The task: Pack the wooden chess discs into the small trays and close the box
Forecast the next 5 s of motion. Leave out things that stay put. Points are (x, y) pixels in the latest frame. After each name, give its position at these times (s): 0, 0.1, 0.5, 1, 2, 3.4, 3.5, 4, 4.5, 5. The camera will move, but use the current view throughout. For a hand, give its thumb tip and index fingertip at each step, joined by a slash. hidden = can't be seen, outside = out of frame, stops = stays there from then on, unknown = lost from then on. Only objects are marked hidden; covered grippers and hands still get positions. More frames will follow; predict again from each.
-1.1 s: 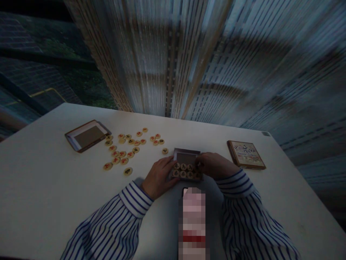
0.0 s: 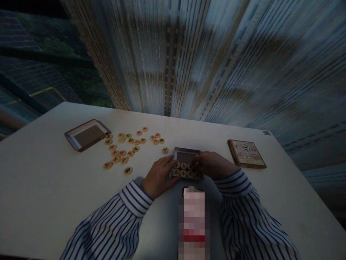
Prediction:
left hand: (176, 178)/(178, 161) (176, 178)/(178, 161) (176, 178)/(178, 161) (177, 178)/(178, 161) (173, 177)/(175, 163) (138, 163)/(140, 162) (136, 160)/(138, 157) (136, 152)/(136, 146) (137, 150)/(137, 146) (137, 150)/(135, 144)
right hand: (198, 165)/(192, 167) (198, 166)/(193, 167) (198, 165)/(192, 166) (199, 161)/(193, 159) (201, 178)/(198, 163) (163, 164)/(160, 164) (162, 162)/(159, 163) (160, 162)/(158, 161) (161, 162)/(158, 161) (163, 161)/(161, 160)

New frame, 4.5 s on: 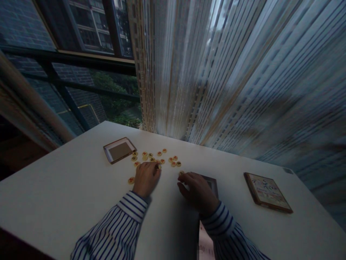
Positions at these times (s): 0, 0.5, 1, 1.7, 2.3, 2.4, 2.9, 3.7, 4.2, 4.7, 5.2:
round wooden chess disc with black character: (158, 167) (161, 167) (174, 175) (194, 183) (201, 194) stops
left hand: (159, 169)/(159, 165) (161, 170)/(160, 164) (174, 179)/(174, 172) (194, 189)/(198, 180) (202, 201)/(206, 192) (203, 201)/(206, 192) (203, 200)/(205, 193) (201, 198)/(199, 188) (203, 197)/(203, 191) (203, 198)/(203, 194) (201, 198)/(203, 194)
right hand: (180, 184)/(178, 183) (183, 184)/(181, 183) (193, 189)/(189, 189) (209, 196)/(205, 195) (208, 198)/(204, 194) (208, 197)/(205, 193) (209, 198)/(205, 191) (207, 201)/(204, 195) (207, 202)/(205, 196) stops

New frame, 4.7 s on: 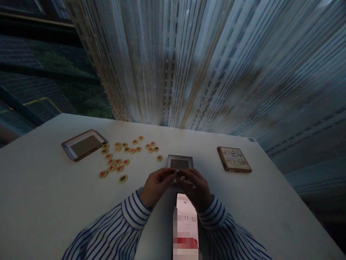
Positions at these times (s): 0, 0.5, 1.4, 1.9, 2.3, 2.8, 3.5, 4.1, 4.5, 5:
round wooden chess disc with black character: (178, 173) (178, 173) (189, 168) (190, 164) (191, 163) (190, 164) stops
left hand: (176, 176)/(178, 173) (175, 176)/(177, 173) (166, 170)/(168, 168) stops
right hand: (180, 179)/(178, 172) (180, 181)/(178, 173) (190, 172)/(188, 164) (191, 166)/(190, 163) (191, 166)/(190, 165) (190, 167)/(190, 166) stops

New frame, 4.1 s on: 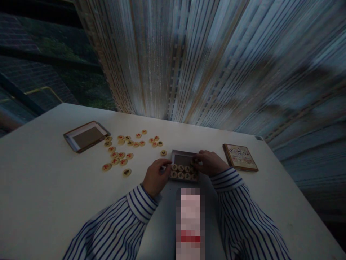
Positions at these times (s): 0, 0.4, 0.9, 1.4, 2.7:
right hand: (194, 164)/(194, 162) (194, 164)/(192, 161) (194, 164)/(192, 162) (196, 164)/(192, 163) (202, 165)/(198, 159)

